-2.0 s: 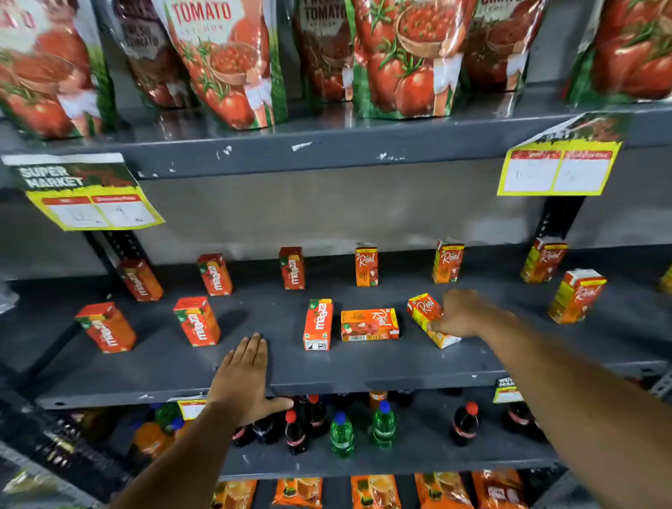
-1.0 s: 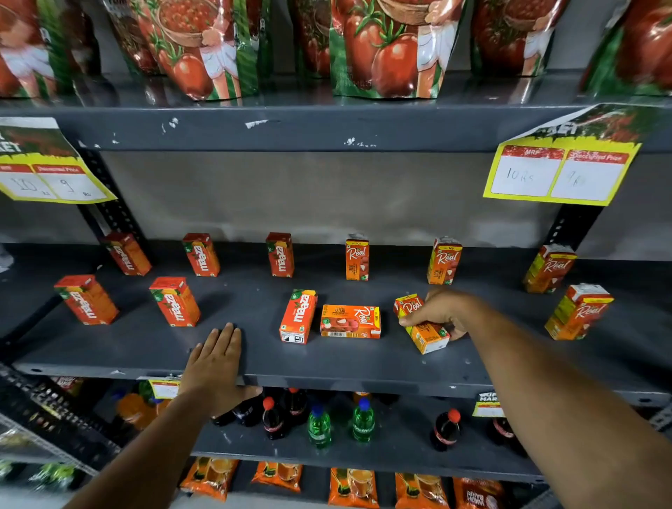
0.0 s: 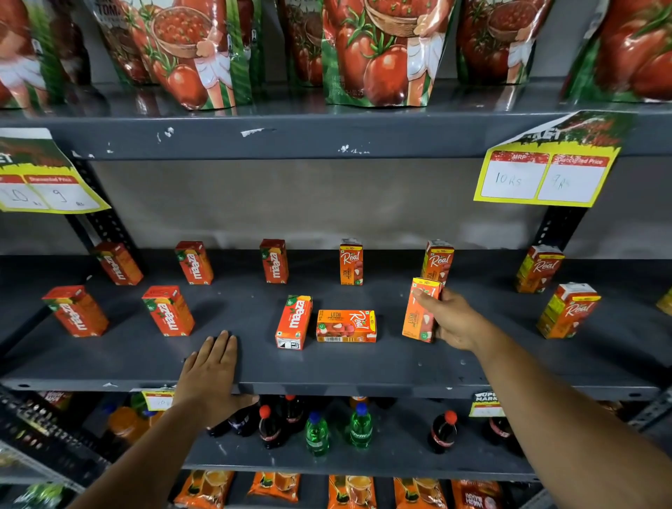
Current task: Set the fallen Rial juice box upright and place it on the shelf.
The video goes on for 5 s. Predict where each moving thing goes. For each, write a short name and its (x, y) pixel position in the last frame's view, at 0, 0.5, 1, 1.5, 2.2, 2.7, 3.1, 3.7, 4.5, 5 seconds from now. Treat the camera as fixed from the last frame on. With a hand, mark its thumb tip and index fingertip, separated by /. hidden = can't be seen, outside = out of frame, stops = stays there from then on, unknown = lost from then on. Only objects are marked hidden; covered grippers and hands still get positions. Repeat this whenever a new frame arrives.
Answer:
orange Real juice box: (422, 310) (431, 309) (451, 300) (455, 302) stops
orange Real juice box: (346, 325) (346, 325) (346, 325) (346, 325) (346, 325) (345, 326) (376, 319) (382, 313) (353, 307) (360, 308)
right hand: (411, 293)/(412, 292) (441, 281)/(430, 287) (457, 289)/(454, 271) (467, 289)/(465, 273) (356, 344)/(360, 296) (364, 340)/(369, 315) (388, 292)/(383, 284) (402, 284)/(384, 279) (363, 288)/(351, 271) (376, 286)/(363, 275)

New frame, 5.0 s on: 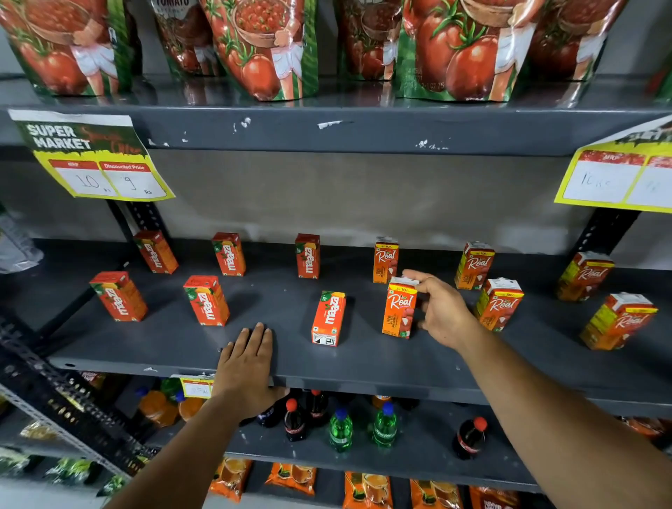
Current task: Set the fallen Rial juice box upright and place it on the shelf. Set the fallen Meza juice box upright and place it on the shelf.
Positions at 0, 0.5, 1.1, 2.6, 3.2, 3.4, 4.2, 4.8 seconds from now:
orange Real juice box: (400, 307) (388, 307) stops
red Maaza juice box: (329, 318) (329, 318) (329, 318) (315, 318) (287, 303) stops
left hand: (291, 381)/(269, 322) (290, 380)/(269, 322) (265, 384)/(241, 327) (231, 404)/(213, 335) (236, 405)/(215, 332) stops
right hand: (415, 286)/(402, 274) (402, 288)/(391, 276) (328, 281)/(334, 265) (314, 291)/(319, 296) (276, 287)/(284, 278) (277, 289)/(284, 277) (399, 335)/(425, 297) (389, 325)/(395, 308)

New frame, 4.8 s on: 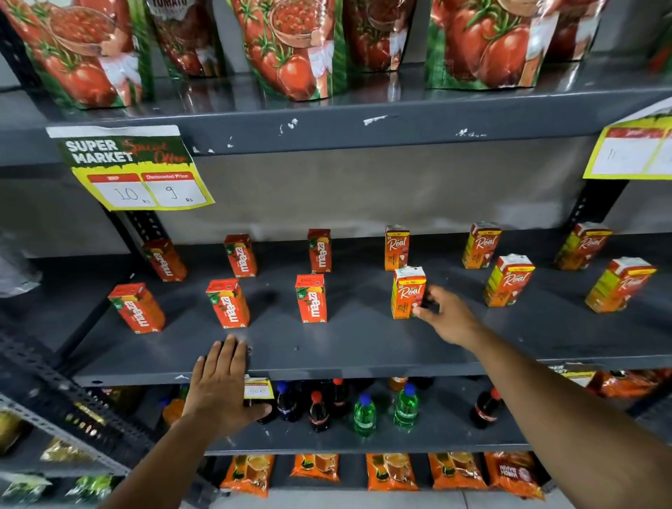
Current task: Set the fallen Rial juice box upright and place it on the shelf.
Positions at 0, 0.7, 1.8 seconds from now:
left hand: (273, 401)/(240, 335) (273, 400)/(240, 334) (270, 422)/(235, 347)
right hand: (410, 309)/(413, 293) (482, 319)/(502, 311) (566, 284)/(628, 287)

